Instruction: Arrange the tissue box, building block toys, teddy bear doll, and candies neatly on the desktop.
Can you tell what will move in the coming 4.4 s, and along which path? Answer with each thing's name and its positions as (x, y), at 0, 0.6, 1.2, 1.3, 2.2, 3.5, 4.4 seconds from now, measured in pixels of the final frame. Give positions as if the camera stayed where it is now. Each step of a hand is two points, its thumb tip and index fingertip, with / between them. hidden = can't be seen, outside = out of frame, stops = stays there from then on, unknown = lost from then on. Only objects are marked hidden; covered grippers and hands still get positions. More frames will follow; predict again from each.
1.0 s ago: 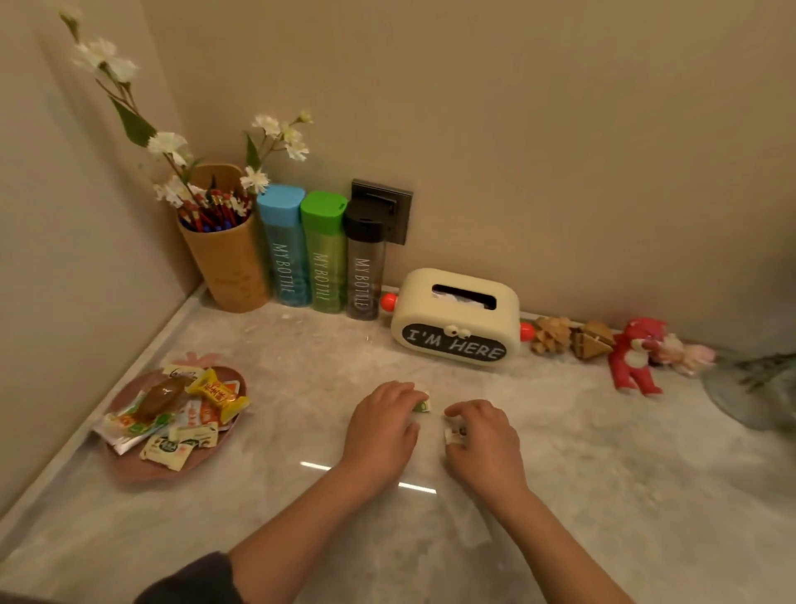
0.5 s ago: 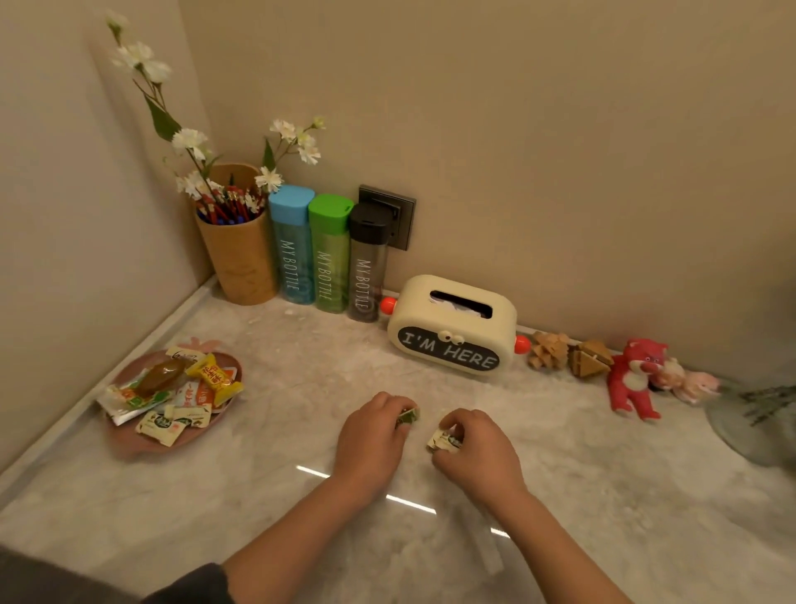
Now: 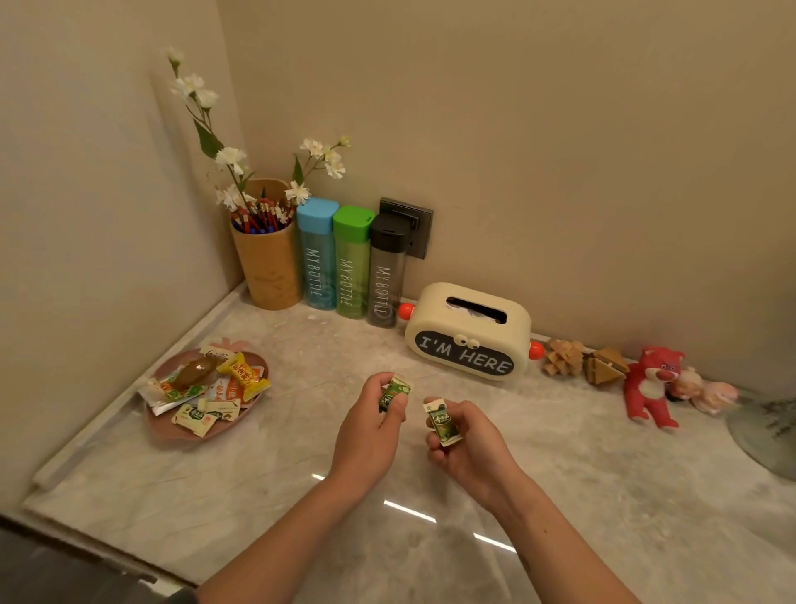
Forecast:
green and white candy packet: (394, 394) (186, 389) (185, 413) (186, 421) (267, 435) outside outside
green and white candy packet: (443, 422) (241, 404) (207, 414) (207, 416) (298, 431) outside outside
pink plate of assorted candies: (205, 394) (205, 394) (205, 394) (205, 394) (284, 403) outside outside
left hand: (401, 393)/(400, 379) (185, 390)/(192, 374) (172, 406)/(191, 390) (171, 409)/(194, 388) (240, 436)/(248, 362) outside outside/(795, 491)
right hand: (441, 414)/(420, 404) (250, 389)/(254, 390) (221, 400)/(218, 409) (220, 404)/(223, 403) (315, 437)/(308, 425) outside outside

